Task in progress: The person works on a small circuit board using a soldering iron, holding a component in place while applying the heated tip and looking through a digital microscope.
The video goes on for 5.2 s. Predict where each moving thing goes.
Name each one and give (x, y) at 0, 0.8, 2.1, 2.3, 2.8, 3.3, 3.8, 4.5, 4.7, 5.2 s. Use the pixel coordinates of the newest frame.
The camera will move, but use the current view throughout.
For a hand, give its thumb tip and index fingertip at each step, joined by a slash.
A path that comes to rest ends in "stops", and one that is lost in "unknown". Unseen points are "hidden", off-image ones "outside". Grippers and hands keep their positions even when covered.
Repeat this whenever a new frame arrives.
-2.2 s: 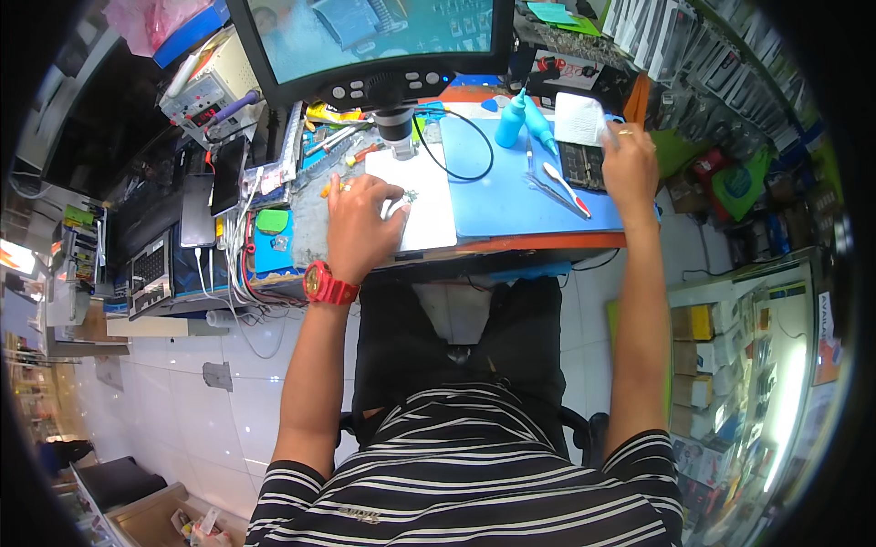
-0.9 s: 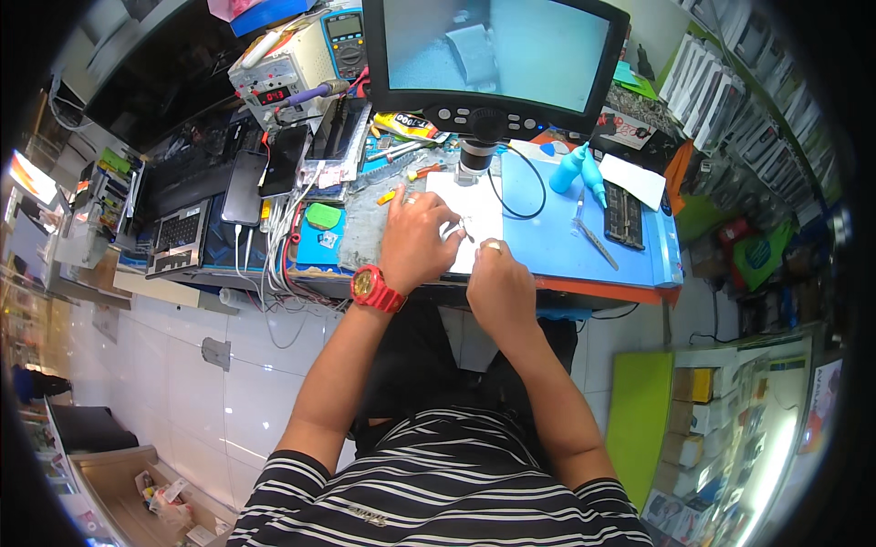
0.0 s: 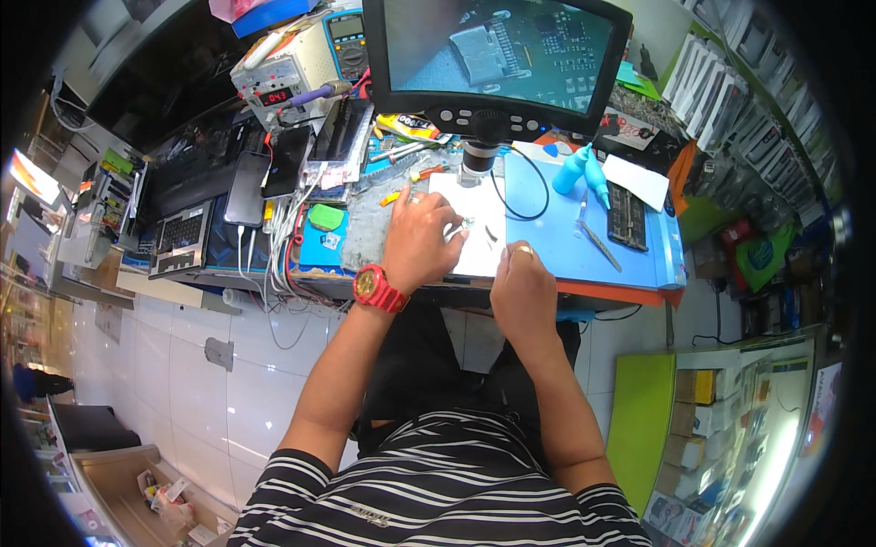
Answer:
white and red toothbrush: (497, 242) (477, 235) (491, 237) (474, 241) (477, 246) (476, 232) (484, 238) (509, 224) (483, 245) (499, 222)
right hand: (503, 260)/(501, 258) (491, 253)/(491, 249) (495, 251)/(494, 248) (481, 255)/(482, 252) (489, 257)/(490, 258) (484, 250)/(482, 248) (498, 253)/(497, 250) (509, 244)/(508, 236) (498, 256)/(495, 250) (505, 240)/(506, 229)

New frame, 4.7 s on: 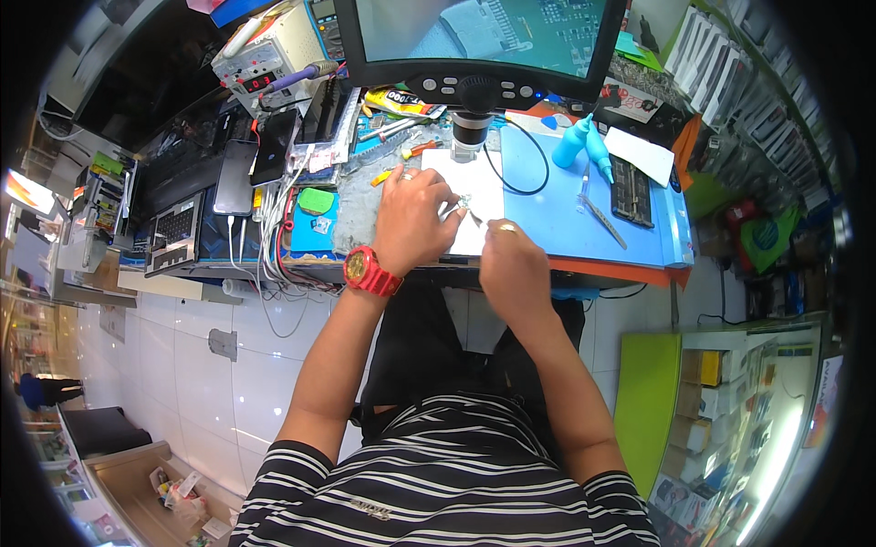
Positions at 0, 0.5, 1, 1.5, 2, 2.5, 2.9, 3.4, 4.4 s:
white and red toothbrush: (480, 223) (497, 198) (466, 200) (478, 202) (463, 201) (482, 208) (541, 201) stops
curved metal tweezers: (605, 223) (605, 223) (605, 223) (605, 223) (605, 223) (605, 223) hidden hidden (497, 224)
right hand: (496, 234)/(493, 227) (503, 217)/(504, 205) (476, 208)/(478, 205) (488, 211)/(489, 209) (472, 209)/(480, 213) (489, 215)/(496, 208) (564, 209)/(571, 202) (556, 219)/(557, 214) (505, 221)/(506, 222)

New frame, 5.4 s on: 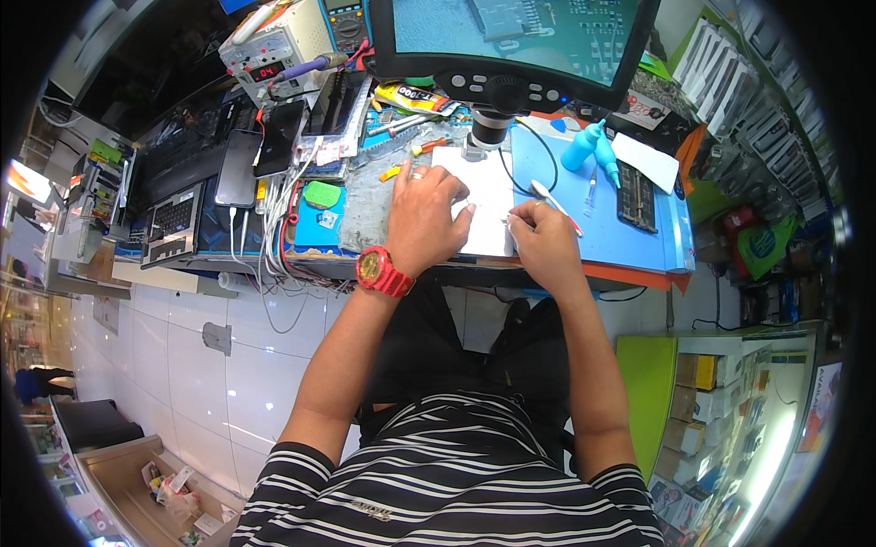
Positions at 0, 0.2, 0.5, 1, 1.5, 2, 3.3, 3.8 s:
curved metal tweezers: (504, 220) (501, 219) (502, 216) (502, 213) (502, 213) (519, 243) (585, 198) (573, 201)
right hand: (512, 218)/(513, 218) (512, 219)/(513, 221) (510, 217)/(510, 218) (511, 215)/(513, 215) (511, 215)/(512, 215) (526, 246)/(524, 243) (591, 225)/(589, 204) (560, 221)/(563, 207)

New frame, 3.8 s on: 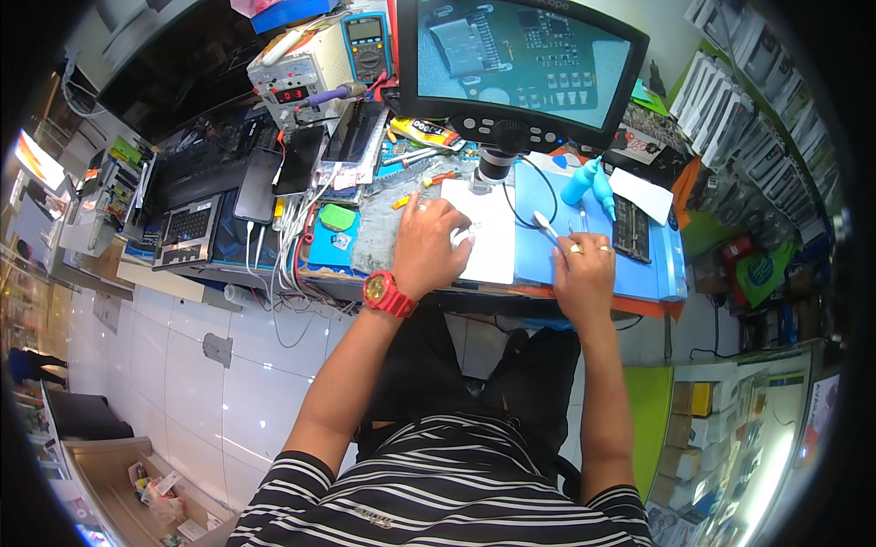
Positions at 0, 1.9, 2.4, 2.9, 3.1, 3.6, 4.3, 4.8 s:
curved metal tweezers: (572, 234) (493, 231) stops
right hand: (560, 252)/(563, 239) (500, 245)/(498, 231) (500, 244)/(500, 237) stops

